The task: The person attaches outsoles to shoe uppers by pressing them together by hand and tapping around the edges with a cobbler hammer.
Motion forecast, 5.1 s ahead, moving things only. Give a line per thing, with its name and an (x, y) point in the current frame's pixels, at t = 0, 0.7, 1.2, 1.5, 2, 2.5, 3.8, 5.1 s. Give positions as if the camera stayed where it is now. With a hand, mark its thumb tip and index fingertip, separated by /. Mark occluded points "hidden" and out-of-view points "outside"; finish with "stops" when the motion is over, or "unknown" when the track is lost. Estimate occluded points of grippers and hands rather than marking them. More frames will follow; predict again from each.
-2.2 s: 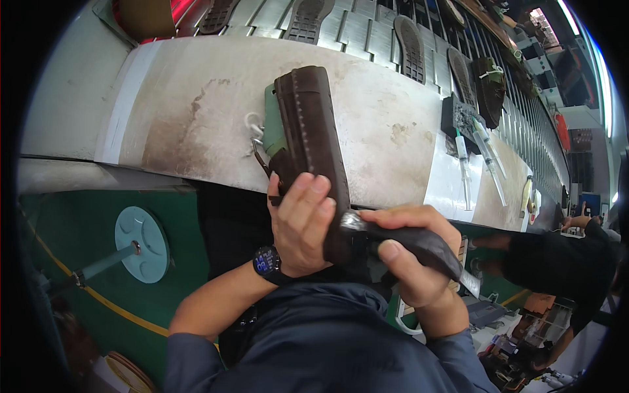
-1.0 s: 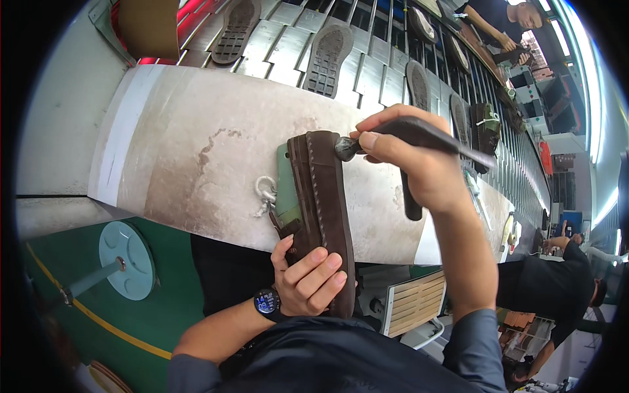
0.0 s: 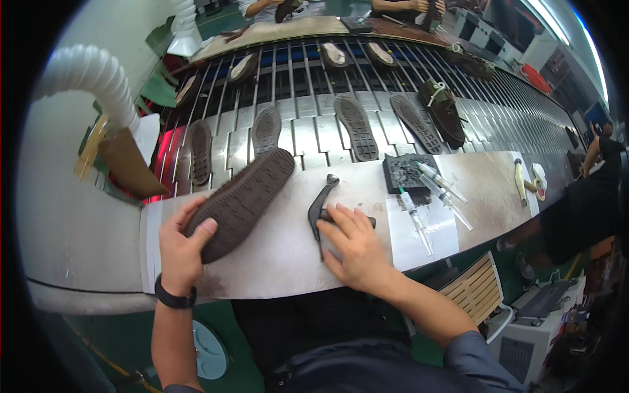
brown moccasin with attached sole: (239, 204) (220, 137) stops
brown moccasin upper on green last: (379, 55) (379, 55) (379, 55) (376, 57) (365, 65) (208, 262) (243, 285) (186, 279)
dark brown rubber outsole: (416, 123) (410, 121) (378, 30) (377, 57) (393, 61) (271, 222) (301, 221) (311, 228)
left hand: (214, 221)/(204, 195) (237, 189)/(231, 177) (234, 204)/(230, 189) (241, 204)/(233, 189) (260, 203)/(238, 173) (224, 271)/(202, 257) outside/(271, 390) (171, 289)/(158, 249)
right hand: (334, 245)/(327, 218) (414, 138)/(421, 119) (382, 50)/(391, 32) (376, 76)/(386, 55) (386, 77)/(387, 72) (277, 239)/(268, 229) (309, 254)/(303, 234) (309, 264)/(305, 228)

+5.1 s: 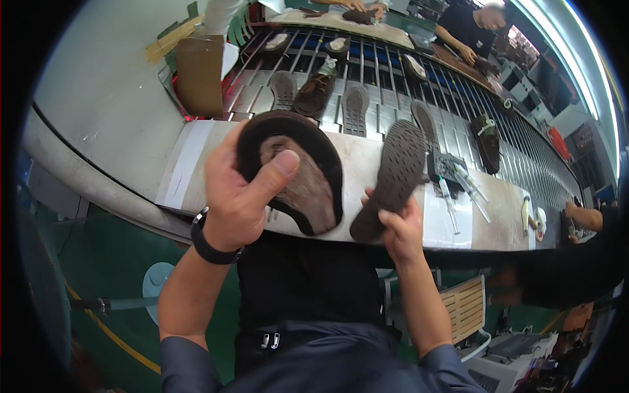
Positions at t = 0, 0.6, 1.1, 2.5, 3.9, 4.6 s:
brown moccasin upper on green last: (292, 172) (323, 167) (325, 157) (323, 168) (250, 206) (246, 206)
dark brown rubber outsole: (391, 181) (347, 228) (340, 192) (360, 158) (256, 243) (231, 230)
left hand: (301, 162)/(298, 125) (323, 134)/(340, 110) (346, 232)/(352, 134) (327, 71)/(362, 85) (219, 261)/(238, 194) (200, 208)/(211, 184)
right hand: (382, 209)/(383, 181) (354, 242)/(342, 213) (344, 221)/(331, 201) (377, 137)/(357, 132) (274, 256)/(287, 250) (248, 247)/(262, 234)

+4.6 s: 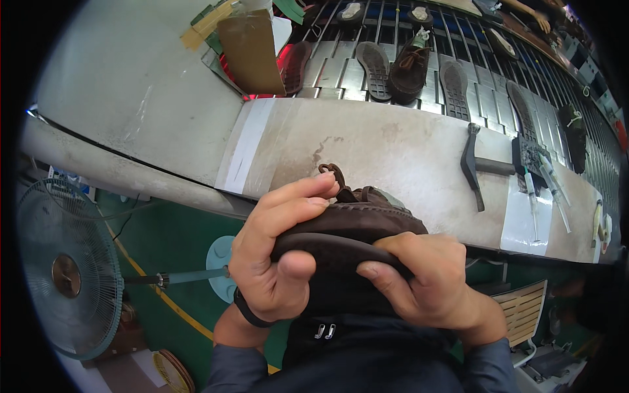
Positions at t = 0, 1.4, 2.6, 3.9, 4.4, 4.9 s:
brown moccasin upper on green last: (359, 220) (389, 199) (392, 192) (382, 157) (380, 155) (373, 161)
dark brown rubber outsole: (342, 253) (376, 236) (396, 227) (402, 189) (401, 188) (392, 179)
left hand: (307, 236)/(316, 196) (361, 241)/(353, 216) (434, 167)/(427, 137) (407, 262)/(400, 102) (408, 266)/(401, 106) (398, 197)/(396, 108)
right hand: (357, 265)/(376, 252) (399, 233)/(404, 219) (465, 223)/(475, 205) (362, 218)/(406, 170) (363, 219)/(403, 170) (372, 214)/(386, 174)

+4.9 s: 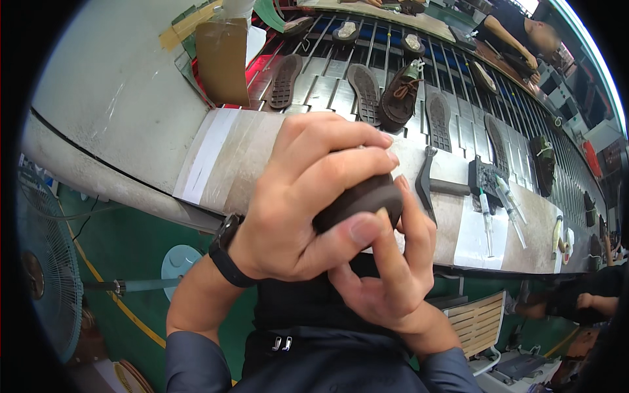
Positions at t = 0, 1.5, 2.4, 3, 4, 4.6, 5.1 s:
brown moccasin upper on green last: (352, 189) (342, 189) (345, 207) stops
dark brown rubber outsole: (366, 204) (369, 192) (369, 199) (366, 195) (365, 199) (365, 203) (360, 192)
left hand: (375, 223)/(377, 139) (341, 79)/(347, 110) (340, 110)/(344, 138) (335, 110)/(340, 140) (341, 117)/(335, 144) stops
right hand: (340, 235)/(361, 200) (344, 118)/(360, 122) (337, 163)/(368, 145) (341, 143)/(358, 142) (345, 166)/(364, 150) (344, 179)/(360, 155) (348, 242)/(380, 168)

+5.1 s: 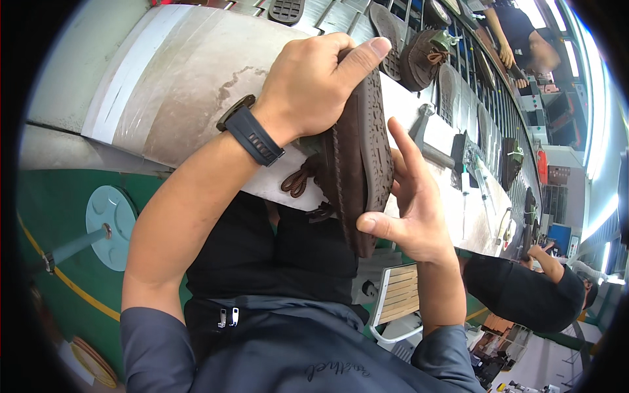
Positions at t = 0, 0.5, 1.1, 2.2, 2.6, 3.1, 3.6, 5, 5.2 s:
brown moccasin upper on green last: (344, 162) (341, 161) (340, 163) (412, 186) (363, 201) (373, 198) (360, 209) (313, 159) (316, 158)
dark brown rubber outsole: (374, 152) (373, 152) (374, 154) (404, 219) (342, 255) (345, 251) (300, 298) (309, 203) (313, 200)
left hand: (384, 43)/(343, 73) (387, 48)/(362, 68) (387, 49)/(366, 65) (415, 268)/(459, 94) (355, 288)/(371, 131) (348, 281)/(371, 169) (317, 289)/(309, 238) (284, 195)/(293, 129) (300, 198)/(305, 122)
right hand: (356, 224)/(391, 122) (352, 217)/(383, 121) (350, 198)/(373, 115) (383, 222)/(447, 161) (332, 243)/(399, 218) (326, 250)/(386, 221) (306, 274)/(355, 278) (344, 194)/(372, 180) (350, 196)/(374, 181)

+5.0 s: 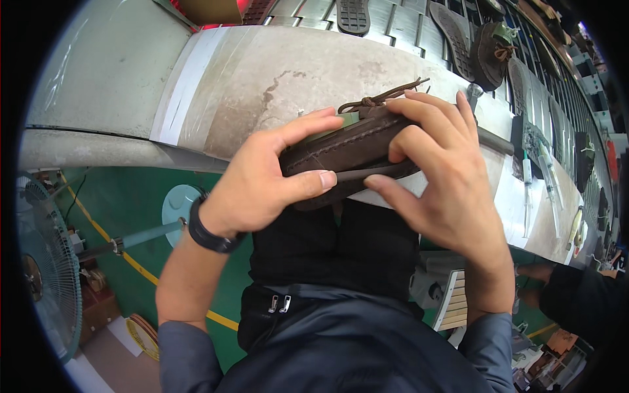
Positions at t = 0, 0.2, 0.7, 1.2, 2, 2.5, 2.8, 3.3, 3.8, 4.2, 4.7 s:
cobbler hammer: (485, 137) (485, 137) (485, 137) (485, 137) (485, 137) (485, 137) (485, 137) (485, 137) (466, 146) (489, 53) (475, 53)
brown moccasin upper on green last: (354, 142) (356, 141) (372, 135) (376, 132) (392, 128) (395, 129) (398, 132) (399, 132) (381, 140) (375, 133) (374, 131)
dark brown rubber outsole: (352, 183) (355, 180) (370, 176) (378, 171) (395, 164) (403, 161) (408, 159) (410, 160) (401, 150) (401, 137) (396, 138)
left hand: (328, 176)/(337, 119) (340, 177)/(348, 112) (350, 164)/(361, 99) (361, 158)/(374, 97) (384, 155)/(386, 102) (384, 159)/(388, 103) (383, 162)/(391, 103) (380, 161)/(388, 101) (400, 161)/(374, 72) (395, 161)/(371, 71) (390, 160)/(366, 69)
right hand: (387, 176)/(408, 159) (394, 178)/(411, 159) (412, 164)/(430, 143) (406, 163)/(428, 142) (421, 154)/(434, 106) (426, 149)/(439, 99) (430, 147)/(434, 102) (441, 137)/(433, 100) (476, 152)/(464, 117) (473, 34)/(455, 41) (436, 59)/(439, 58)

